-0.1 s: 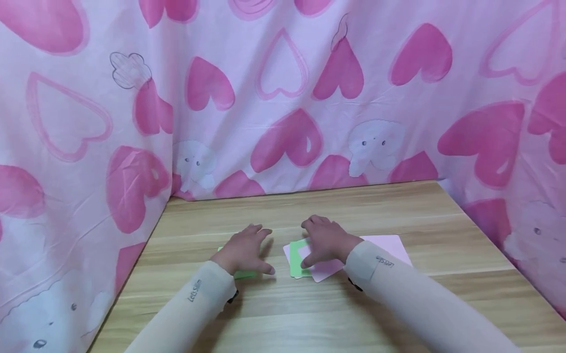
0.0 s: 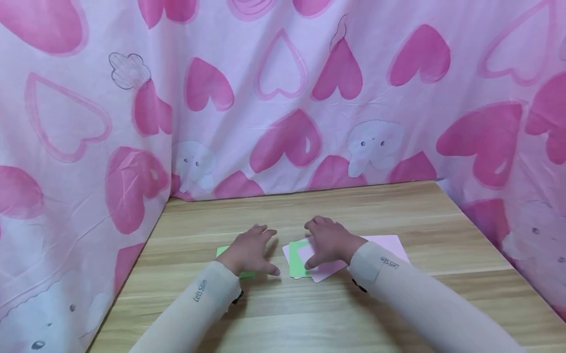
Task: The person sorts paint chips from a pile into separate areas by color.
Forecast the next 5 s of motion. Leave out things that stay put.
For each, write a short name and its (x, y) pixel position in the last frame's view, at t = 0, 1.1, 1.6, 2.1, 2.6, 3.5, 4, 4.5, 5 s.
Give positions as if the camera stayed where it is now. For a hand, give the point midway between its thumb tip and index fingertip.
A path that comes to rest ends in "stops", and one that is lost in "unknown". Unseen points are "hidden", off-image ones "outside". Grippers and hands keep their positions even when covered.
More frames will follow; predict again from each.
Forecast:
left hand: (278, 253) (312, 267) stops
right hand: (306, 248) (330, 257) (330, 257) (330, 259) stops

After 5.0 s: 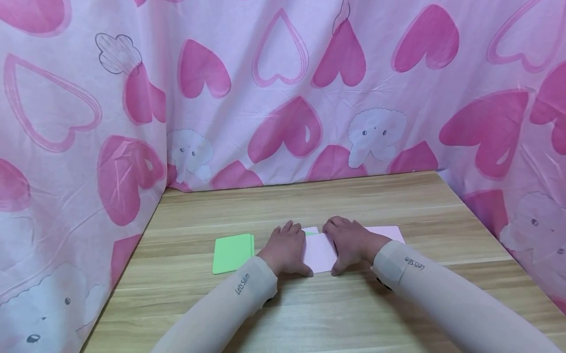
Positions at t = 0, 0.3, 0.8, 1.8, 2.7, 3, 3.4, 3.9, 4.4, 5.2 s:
pink paint chip: (318, 252) (319, 252) (321, 249) (359, 237) (390, 242) (390, 243) (390, 242) (384, 244) stops
left hand: (308, 257) (309, 257) (311, 253) (350, 241) (380, 248) (380, 249) (378, 248) (353, 238) (315, 230) (287, 246)
right hand: (328, 255) (328, 254) (330, 249) (370, 240) (398, 247) (399, 248) (399, 248) (393, 247) (370, 241) (319, 251)

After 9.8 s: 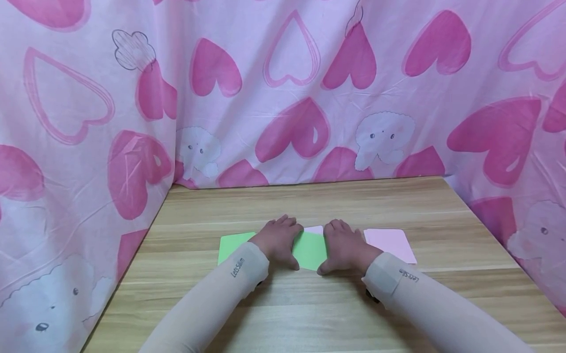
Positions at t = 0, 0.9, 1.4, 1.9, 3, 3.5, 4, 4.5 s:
green paint chip: (310, 250) (307, 250) (300, 244) (270, 244) (231, 252) (232, 251) (239, 250) (239, 250)
left hand: (302, 251) (300, 251) (293, 245) (263, 245) (227, 256) (228, 255) (253, 250) (291, 249)
right hand: (323, 255) (320, 253) (315, 245) (285, 243) (249, 254) (249, 253) (271, 243) (315, 245)

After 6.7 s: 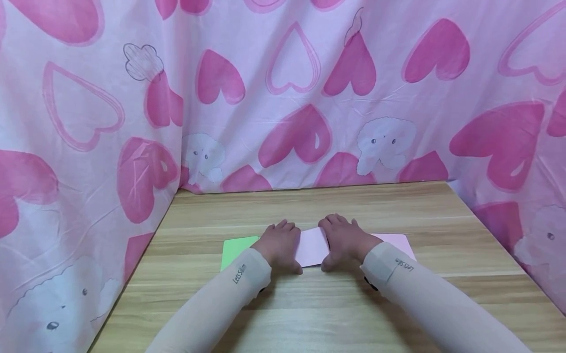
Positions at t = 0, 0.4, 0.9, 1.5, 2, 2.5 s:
pink paint chip: (311, 247) (329, 243) (358, 239) (392, 245) (397, 249) (396, 250)
left hand: (302, 253) (316, 246) (346, 241) (379, 249) (382, 256) (382, 257)
right hand: (322, 248) (339, 245) (371, 242) (401, 250) (406, 255) (407, 256)

